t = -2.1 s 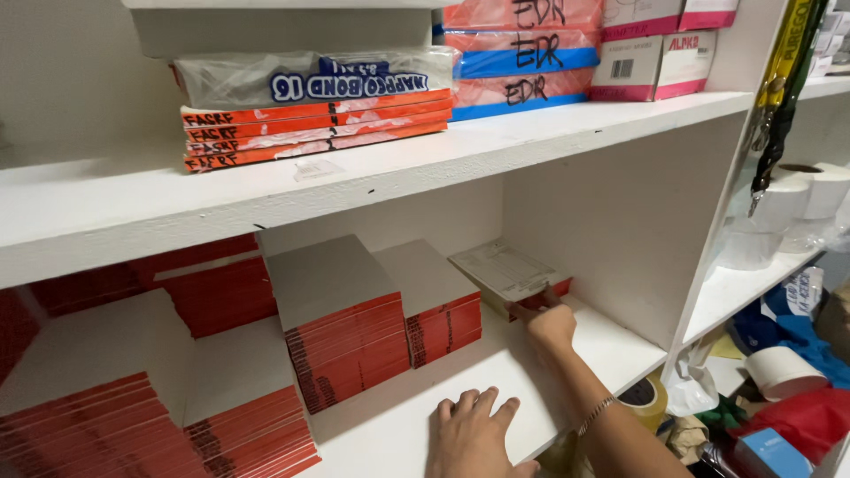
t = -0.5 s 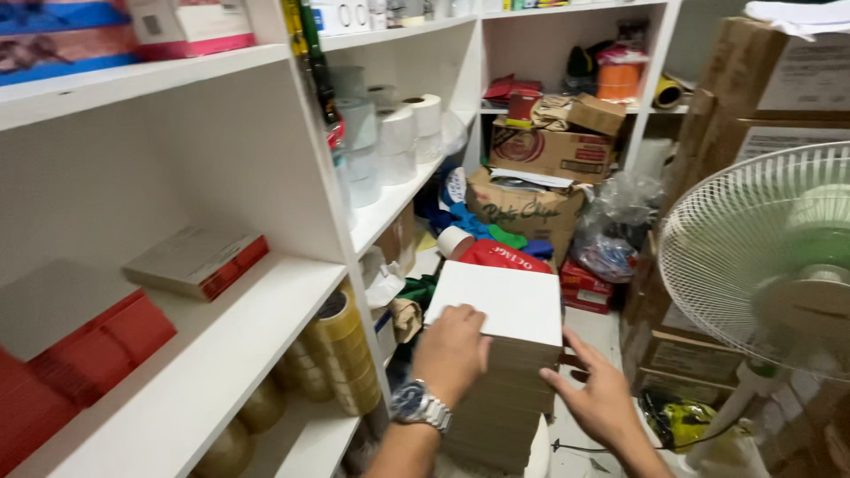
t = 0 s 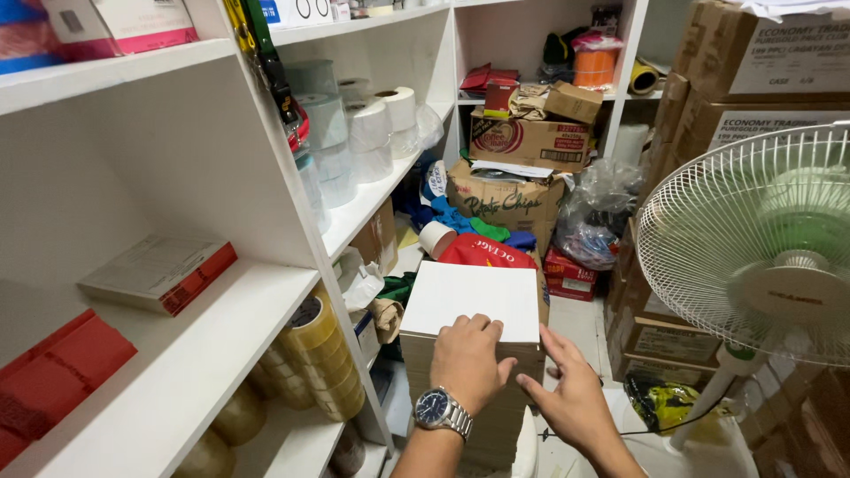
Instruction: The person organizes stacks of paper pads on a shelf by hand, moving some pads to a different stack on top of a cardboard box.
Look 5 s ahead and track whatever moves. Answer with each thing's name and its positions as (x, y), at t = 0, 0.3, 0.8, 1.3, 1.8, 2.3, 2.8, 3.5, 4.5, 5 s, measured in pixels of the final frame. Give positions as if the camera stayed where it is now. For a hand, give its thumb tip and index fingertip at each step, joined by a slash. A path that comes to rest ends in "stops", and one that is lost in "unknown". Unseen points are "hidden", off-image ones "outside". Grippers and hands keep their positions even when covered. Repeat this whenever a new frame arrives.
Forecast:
blank white pad with red spine: (473, 300) (466, 299) (452, 296) (478, 292) (336, 258) (227, 255) (193, 255) (184, 255) (150, 263) (150, 263)
left hand: (516, 360)/(500, 330) (514, 343)/(490, 338) (485, 321)/(475, 335) (456, 354)/(452, 335) (227, 416)/(199, 371) (219, 417)/(196, 370) (218, 413)/(194, 372) (217, 414)/(194, 374) (375, 357)/(366, 318) (502, 355)/(495, 323)
right hand: (522, 377)/(537, 324) (515, 359)/(517, 300) (510, 301)/(519, 280) (502, 309)/(497, 292) (352, 283)/(350, 260) (229, 272)/(229, 260) (172, 280)/(201, 270) (162, 291)/(198, 250) (508, 336)/(522, 295) (508, 363)/(538, 317)

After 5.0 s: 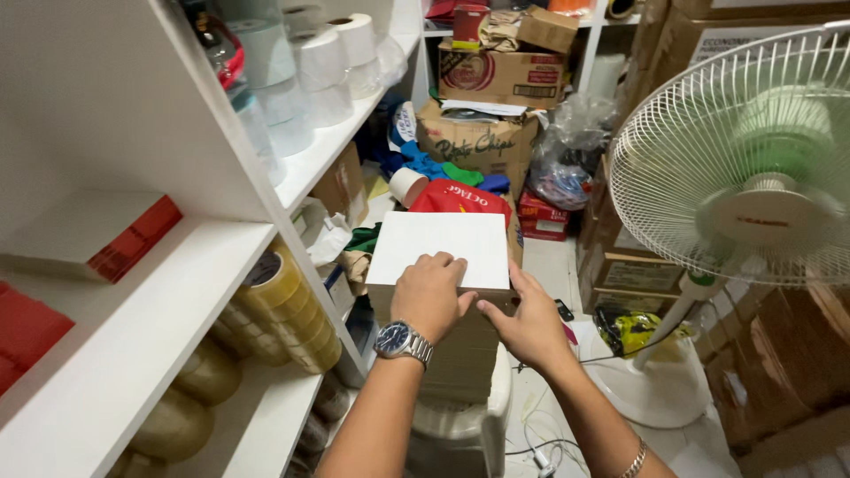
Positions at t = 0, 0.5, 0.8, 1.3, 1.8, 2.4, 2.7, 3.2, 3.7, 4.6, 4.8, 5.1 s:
blank white pad with red spine: (440, 248) (429, 250) (421, 252) (420, 247) (378, 208) (144, 225) (119, 219) (85, 221) (81, 222) stops
left hand: (470, 296)/(464, 265) (464, 282)/(458, 259) (444, 268)/(447, 248) (454, 277)/(452, 266) (227, 340)/(216, 307) (175, 393)/(147, 353) (165, 392)/(144, 355) (164, 389)/(146, 355) (160, 390)/(145, 356) (138, 312)/(118, 302) (124, 300)/(98, 274) (105, 302)/(54, 268)
right hand: (476, 304)/(506, 256) (474, 290)/(481, 231) (480, 277)/(490, 230) (467, 222)/(473, 225) (393, 226)/(389, 194) (160, 234)/(166, 219) (124, 253)/(147, 211) (55, 255)/(110, 230) (71, 259)/(115, 222) (132, 240)/(125, 236) (132, 240)/(132, 240) (138, 237)/(132, 229)

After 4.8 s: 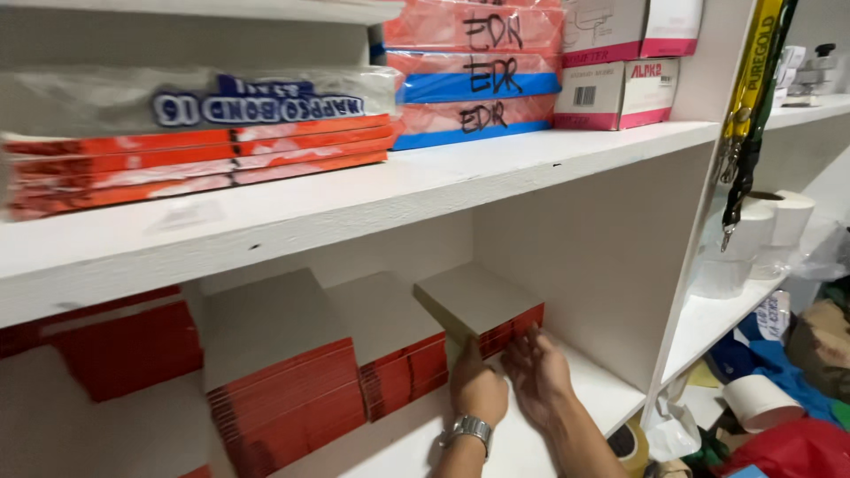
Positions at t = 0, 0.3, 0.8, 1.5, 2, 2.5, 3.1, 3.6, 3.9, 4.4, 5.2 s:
left hand: (488, 376)/(480, 342) (488, 376)/(466, 326) (498, 366)/(471, 324) (494, 323)/(472, 324) (540, 340)/(504, 314) outside outside outside outside outside outside
right hand: (525, 335)/(530, 336) (534, 336)/(533, 328) (551, 323)/(548, 317) (554, 324)/(549, 319) (549, 330)/(536, 329) outside outside outside outside outside outside

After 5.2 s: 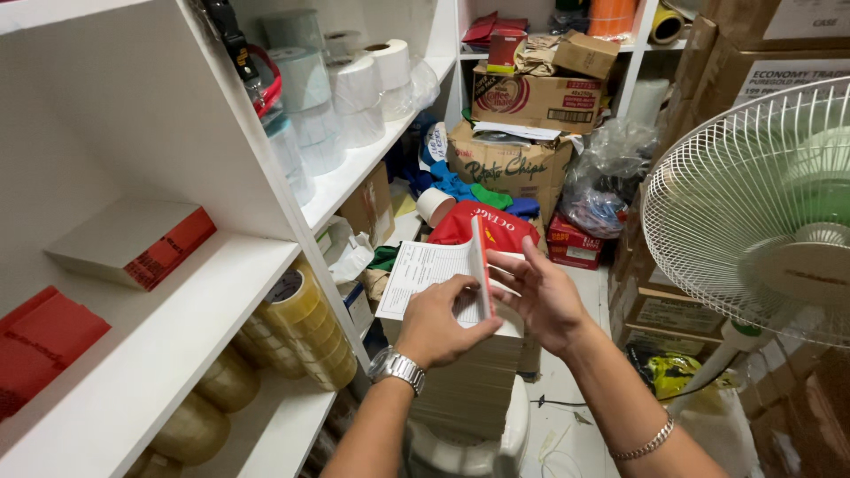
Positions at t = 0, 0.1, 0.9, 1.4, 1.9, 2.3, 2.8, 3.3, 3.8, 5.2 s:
printed form pad with red spine: (436, 278) (432, 278) (458, 272) (341, 220) (165, 208) (140, 216) (124, 220) (119, 221) stops
left hand: (502, 326)/(478, 289) (488, 319)/(474, 289) (436, 343)/(435, 308) (204, 392)/(173, 347) (186, 400)/(164, 356) (184, 394)/(163, 352) (184, 398)/(163, 356) (183, 398)/(163, 357) (203, 394)/(180, 348) (487, 355)/(482, 310)
right hand: (529, 234)/(484, 254) (519, 235)/(476, 254) (496, 277)/(482, 265) (331, 235)/(327, 206) (164, 228)/(171, 202) (141, 246)/(157, 226) (125, 244)/(157, 239) (130, 241)/(169, 212) (194, 264)/(204, 227) (510, 322)/(524, 288)

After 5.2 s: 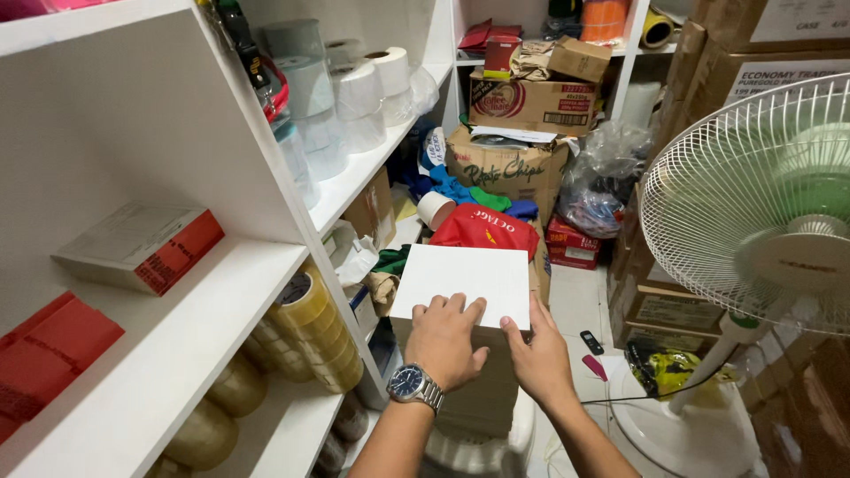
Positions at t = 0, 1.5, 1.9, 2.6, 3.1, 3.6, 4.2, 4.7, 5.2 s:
blank white pad with red spine: (464, 284) (443, 273) (452, 273) (194, 188) (141, 221) stops
left hand: (486, 350)/(481, 307) (464, 318)/(462, 315) (393, 353)/(392, 310) (189, 420)/(169, 368) (186, 414)/(162, 370) (188, 411)/(165, 372) (190, 412)/(166, 373) (188, 414)/(165, 367) (182, 424)/(173, 397)
right hand: (507, 318)/(520, 285) (490, 268)/(482, 276) (465, 285)/(469, 275) (173, 201)/(181, 186) (152, 247)/(171, 218) (123, 259)/(159, 245) (124, 259)/(175, 215) (141, 297)/(155, 232) (180, 380)/(168, 342)

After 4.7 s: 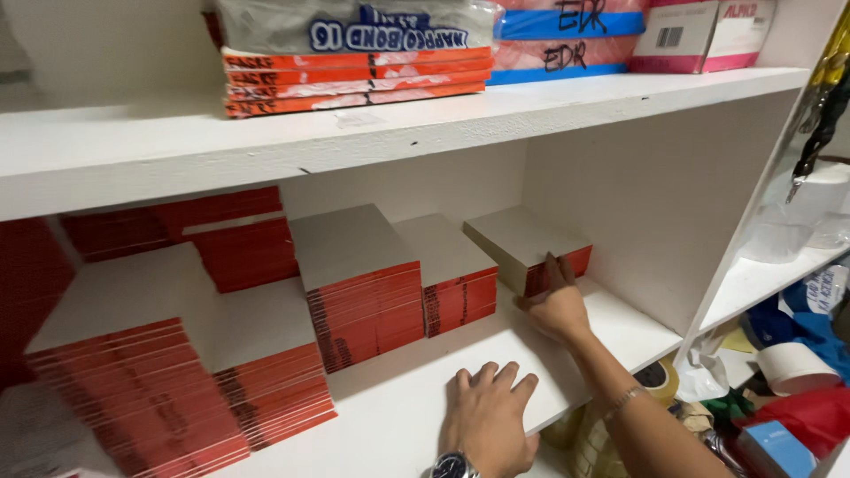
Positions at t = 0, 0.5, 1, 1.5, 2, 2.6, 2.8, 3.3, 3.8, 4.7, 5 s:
white pad with marked orange-red spine: hidden outside outside outside outside outside outside outside outside (465, 264) (456, 256)
left hand: (534, 437)/(532, 380) (531, 444)/(528, 411) outside outside outside outside outside outside (519, 460)/(554, 434) (467, 459)/(444, 428) (468, 460)/(443, 429)
right hand: (516, 300)/(549, 254) (547, 404)/(544, 361) outside outside outside outside outside outside outside/(629, 450) (484, 280)/(504, 280) (477, 274)/(512, 267)

